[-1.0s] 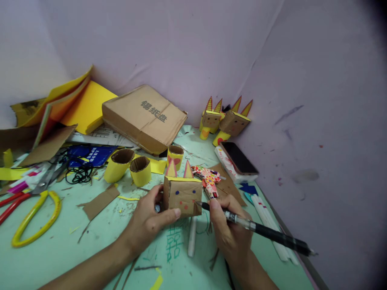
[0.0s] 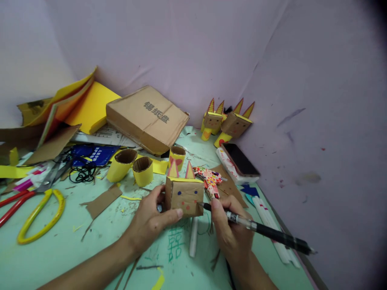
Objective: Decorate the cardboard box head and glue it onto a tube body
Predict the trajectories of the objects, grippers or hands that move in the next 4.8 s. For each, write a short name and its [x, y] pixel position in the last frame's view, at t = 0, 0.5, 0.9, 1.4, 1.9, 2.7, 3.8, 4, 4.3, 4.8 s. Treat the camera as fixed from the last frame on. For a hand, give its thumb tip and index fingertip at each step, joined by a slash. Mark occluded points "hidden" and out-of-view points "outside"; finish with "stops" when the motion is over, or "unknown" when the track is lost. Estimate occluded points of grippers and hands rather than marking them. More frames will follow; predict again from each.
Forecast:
black pen: [255, 226] [262, 222] [244, 224] [240, 225] [239, 224] [239, 225] [238, 228] stops
right hand: [215, 200]/[215, 216] [220, 196]/[219, 215] [202, 197]/[200, 214] [202, 200]/[198, 217] stops

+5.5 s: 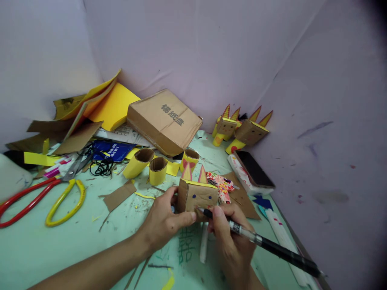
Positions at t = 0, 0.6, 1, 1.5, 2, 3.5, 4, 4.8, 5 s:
black pen: [258, 239] [257, 239] [256, 239] [257, 238] [264, 237] [256, 235] [256, 238] [257, 236] [279, 243]
right hand: [216, 207]/[212, 224] [215, 207]/[211, 223] [214, 208]/[210, 223] [215, 207]/[211, 223] [220, 206]/[216, 223] [213, 205]/[211, 220] [213, 207]/[209, 222] [214, 208]/[211, 223] [243, 206]/[232, 208]

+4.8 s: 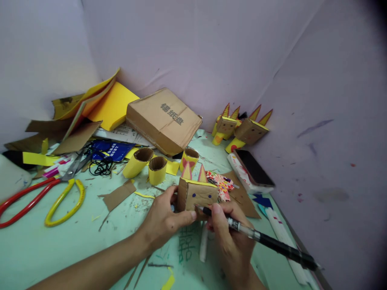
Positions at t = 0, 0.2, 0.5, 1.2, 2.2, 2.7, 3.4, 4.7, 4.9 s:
black pen: [256, 235] [278, 241] [273, 225] [267, 220] [304, 247] [253, 257] [254, 247] [263, 268] [256, 271]
left hand: [196, 213]/[190, 192] [195, 211]/[189, 188] [196, 211]/[187, 182] [196, 212]/[186, 182] [194, 207]/[184, 192] [194, 213]/[192, 194] [201, 209]/[193, 190] [195, 204]/[188, 191] [195, 206]/[188, 191]
right hand: [214, 207]/[210, 222] [242, 205]/[232, 207] [247, 188]/[243, 181] [241, 192]/[244, 182] [258, 204]/[241, 193] [215, 220]/[215, 216] [215, 214]/[212, 213] [223, 224]/[221, 233] [215, 226]/[214, 237]

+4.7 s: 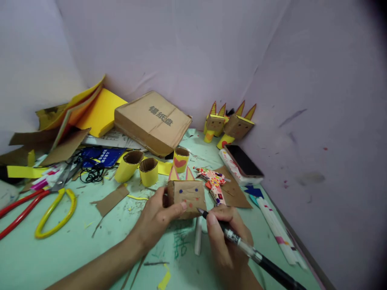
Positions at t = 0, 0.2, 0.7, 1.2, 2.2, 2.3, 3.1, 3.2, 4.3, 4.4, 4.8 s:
black pen: [249, 251] [244, 255] [239, 253] [239, 253] [238, 254] [239, 254] [241, 251] [240, 251] [247, 250] [245, 251] [251, 250]
right hand: [212, 216]/[211, 224] [205, 218]/[205, 229] [203, 219]/[201, 228] [203, 219]/[201, 228] [202, 220]/[200, 229] [202, 220]/[200, 229] [203, 218]/[202, 227] [203, 218]/[201, 228] [205, 215]/[205, 226] [204, 216]/[204, 227] [208, 215]/[208, 228]

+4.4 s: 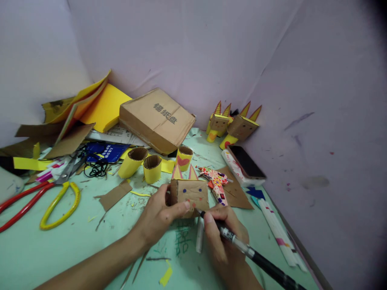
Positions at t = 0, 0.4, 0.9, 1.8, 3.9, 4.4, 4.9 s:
black pen: [247, 251] [253, 250] [252, 249] [250, 250] [232, 225] stops
left hand: [189, 201]/[183, 187] [189, 201]/[183, 187] [189, 201]/[183, 187] [190, 202]/[183, 188] [187, 201]/[176, 187] [184, 200]/[173, 187] [190, 200]/[180, 187]
right hand: [208, 214]/[207, 225] [211, 213]/[210, 226] [210, 214]/[209, 226] [209, 215]/[208, 226] [295, 236]/[284, 234] [302, 255]/[286, 252] [289, 248]/[281, 252]

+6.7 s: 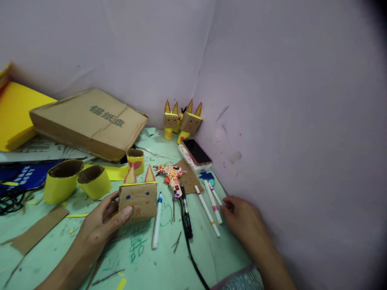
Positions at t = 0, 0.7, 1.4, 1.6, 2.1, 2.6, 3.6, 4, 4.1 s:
white marker with magenta tip: [217, 197] [185, 203] [152, 272] [147, 267] [178, 228] [188, 220] [173, 204] [210, 175] [199, 183]
small white marker cap: hidden [176, 184] [134, 264] [122, 245] [96, 205] [89, 219] hidden hidden hidden
left hand: [134, 201]/[128, 190] [127, 196]/[125, 187] [125, 270]/[139, 266] [127, 266]/[136, 267] [101, 200]/[92, 220] [105, 194]/[106, 207] [135, 213]/[143, 191] [140, 208]/[147, 194] [141, 207]/[148, 191]
right hand: [227, 205]/[222, 205] [191, 215]/[189, 218] [161, 270]/[168, 284] [152, 266]/outside [176, 231]/[187, 254] [184, 214]/[177, 200] [154, 209]/[166, 194] [191, 171]/[185, 171] [185, 178]/[177, 179]

